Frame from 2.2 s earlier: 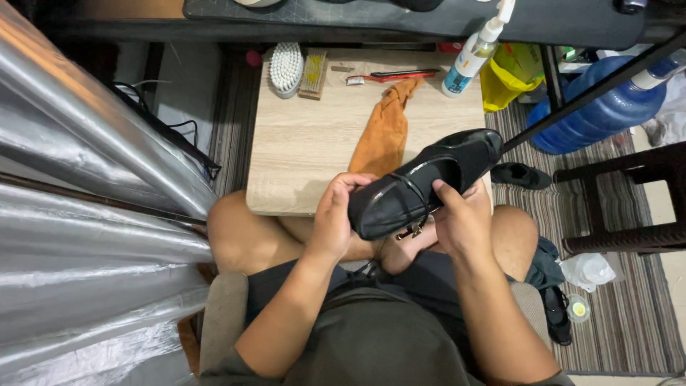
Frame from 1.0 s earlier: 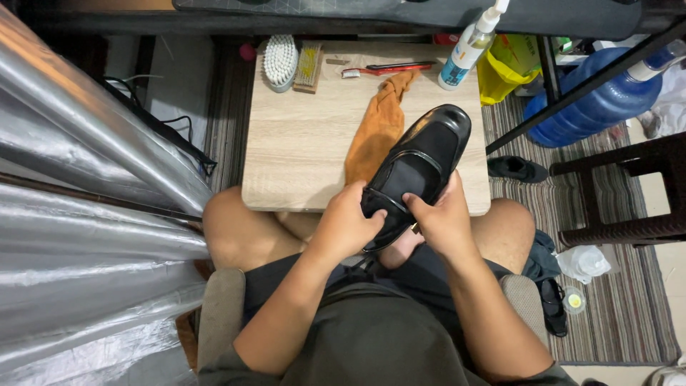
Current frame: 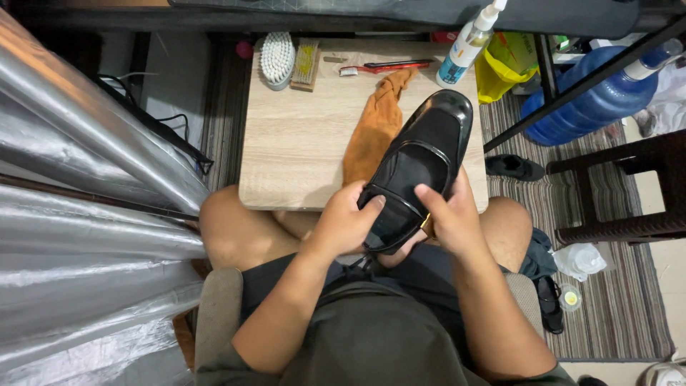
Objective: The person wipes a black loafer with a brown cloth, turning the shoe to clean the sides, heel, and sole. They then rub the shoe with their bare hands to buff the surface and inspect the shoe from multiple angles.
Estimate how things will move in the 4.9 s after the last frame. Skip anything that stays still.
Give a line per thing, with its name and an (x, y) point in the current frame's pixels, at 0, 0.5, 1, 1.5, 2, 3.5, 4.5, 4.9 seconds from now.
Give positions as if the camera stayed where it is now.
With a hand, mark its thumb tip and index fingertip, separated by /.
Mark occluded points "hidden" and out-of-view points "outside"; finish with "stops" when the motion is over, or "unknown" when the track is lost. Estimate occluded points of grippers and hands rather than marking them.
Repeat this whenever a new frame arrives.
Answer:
black loafer with buckle strap: (416, 169) (427, 176) (392, 198) (396, 202) (425, 197) (383, 207) (334, 168) (327, 164)
left hand: (382, 197)/(383, 196) (392, 209)/(387, 194) (395, 213)/(373, 149) (386, 208)/(364, 148) (390, 207)/(392, 178) (381, 247)/(385, 197) (315, 153)/(315, 154) (306, 152)/(311, 151)
right hand: (424, 187)/(433, 160) (421, 203)/(427, 164) (394, 238)/(403, 163) (431, 204)/(399, 174) (432, 184)/(394, 181) (408, 223)/(411, 161) (409, 223)/(403, 186) (388, 224)/(402, 171)

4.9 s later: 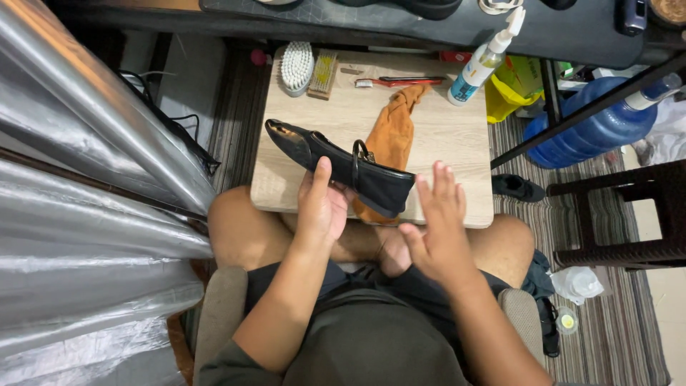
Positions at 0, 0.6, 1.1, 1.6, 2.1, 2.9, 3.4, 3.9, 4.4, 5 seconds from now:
black loafer with buckle strap: (343, 167) (360, 180) (369, 185) (374, 187) (377, 192) (368, 192) (364, 189) (369, 189) (376, 193) (368, 189)
left hand: (324, 155)/(328, 154) (330, 154)/(358, 161) (348, 163)/(363, 171) (348, 159)/(363, 172) (352, 165)/(397, 172) (351, 164)/(399, 174) stops
right hand: (400, 229)/(416, 179) (413, 221)/(414, 179) (408, 224)/(395, 220) (429, 205)/(421, 197) (396, 269)/(410, 197) (423, 208)/(426, 188) (431, 204)/(427, 190) (400, 247)/(391, 187) (411, 251)/(410, 188) (374, 300)/(387, 239)

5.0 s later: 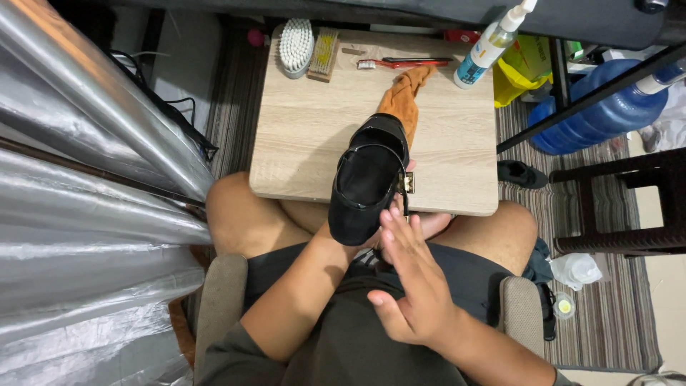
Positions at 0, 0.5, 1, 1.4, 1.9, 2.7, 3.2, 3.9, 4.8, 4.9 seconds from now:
black loafer with buckle strap: (368, 178) (367, 177) (375, 179) (372, 174) (387, 178) (393, 181) (428, 196) (395, 186) (386, 186) (400, 189)
left hand: (345, 153)/(400, 167) (341, 152)/(398, 168) (346, 148)/(403, 165) (338, 155)/(397, 172) (359, 155)/(402, 161) (393, 186)/(369, 149) (437, 253)/(431, 177) (398, 223)/(385, 155) (351, 175)/(371, 209) (357, 182)/(384, 199)
right hand: (374, 294)/(387, 231) (379, 265)/(390, 216) (384, 296)/(380, 256) (375, 275)/(367, 256) (383, 255)/(388, 221) (439, 239)/(458, 212) (421, 290)/(444, 192) (370, 288)/(398, 201) (464, 279)/(474, 204) (454, 285)/(457, 193)

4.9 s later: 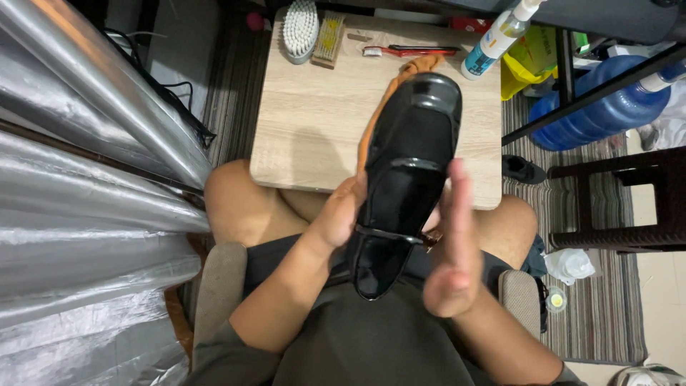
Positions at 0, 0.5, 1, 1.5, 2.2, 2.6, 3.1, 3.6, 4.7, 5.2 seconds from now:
black loafer with buckle strap: (405, 180) (349, 146) (351, 141) (383, 128) (400, 120) (402, 118) (426, 128) (348, 159) (344, 190) (340, 177)
left hand: (361, 173)/(388, 190) (319, 153)/(362, 161) (305, 149)/(343, 145) (354, 162)/(377, 125) (373, 179)/(363, 128) (373, 183)/(363, 125) (392, 199)/(380, 130) (298, 172)/(372, 132) (251, 138)/(331, 120) (229, 121)/(286, 116)
right hand: (464, 280)/(468, 185) (406, 267)/(418, 194) (385, 230)/(389, 187) (403, 216)/(404, 182) (409, 212)/(455, 172) (420, 208)/(458, 168) (418, 224)/(454, 170) (406, 228)/(425, 171) (411, 233)/(419, 184) (417, 226)/(431, 181)

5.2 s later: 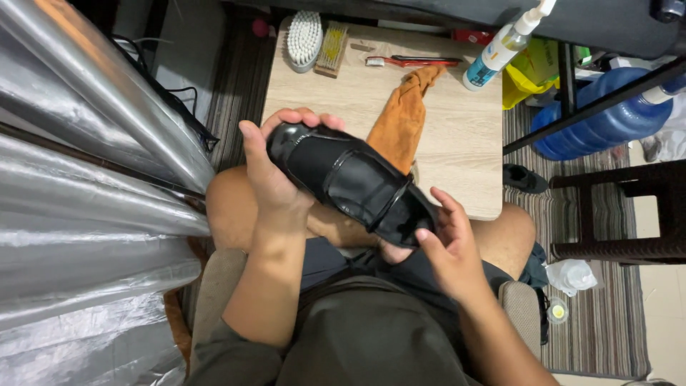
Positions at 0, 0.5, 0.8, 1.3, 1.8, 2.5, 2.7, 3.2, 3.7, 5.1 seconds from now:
black loafer with buckle strap: (352, 182) (428, 163) (444, 156) (409, 196) (404, 183) (433, 140) (442, 132) (448, 112) (440, 71) (408, 105)
left hand: (247, 125)/(302, 121) (334, 156)/(337, 119) (356, 166)/(357, 128) (319, 137)/(341, 132) (314, 119)/(330, 114) (357, 120)/(352, 87) (361, 113)/(360, 84) (352, 89)/(346, 56) (402, 113)/(344, 24) (388, 136)/(328, 36)
right hand: (426, 233)/(440, 188) (510, 200)/(529, 163) (547, 175)/(534, 151) (511, 242)/(497, 207) (507, 222)/(485, 214) (490, 182)/(501, 142) (535, 165)/(533, 138) (539, 135)/(528, 114) (580, 73)/(561, 32) (473, 178)/(505, 117)

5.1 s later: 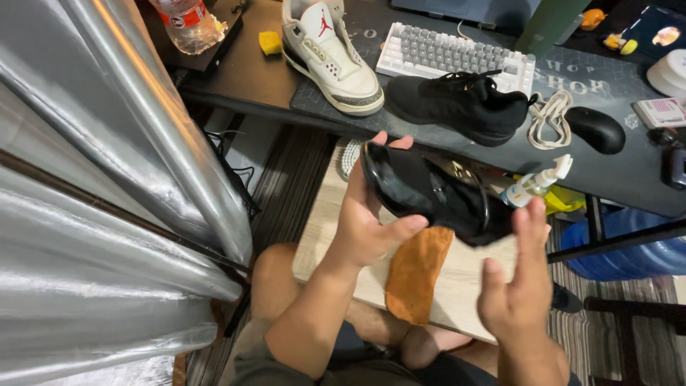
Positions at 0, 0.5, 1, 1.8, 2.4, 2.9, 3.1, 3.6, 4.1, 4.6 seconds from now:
black loafer with buckle strap: (439, 196) (386, 221) (354, 202) (406, 234) (430, 246) (430, 247) (441, 258) (428, 271) (411, 242) (404, 226)
orange-brown cloth: (418, 263) (437, 235) (425, 256) (510, 266) (484, 222) (446, 245) (483, 239) (493, 238) (445, 249) (457, 286)
left hand: (421, 217)/(384, 140) (353, 178)/(383, 161) (305, 159)/(361, 166) (441, 243)/(403, 176) (446, 276)/(441, 197) (449, 292)/(445, 200) (456, 304)/(459, 211) (423, 254)/(458, 225) (408, 193)/(429, 208) (385, 183)/(436, 199)
right hand: (491, 262)/(519, 215) (420, 278)/(433, 248) (414, 305)/(444, 305) (537, 270)/(543, 255) (505, 204)/(500, 202) (463, 243)/(464, 232) (511, 216)/(501, 206) (525, 202)/(514, 197) (457, 247)/(455, 235) (486, 271)/(480, 261)

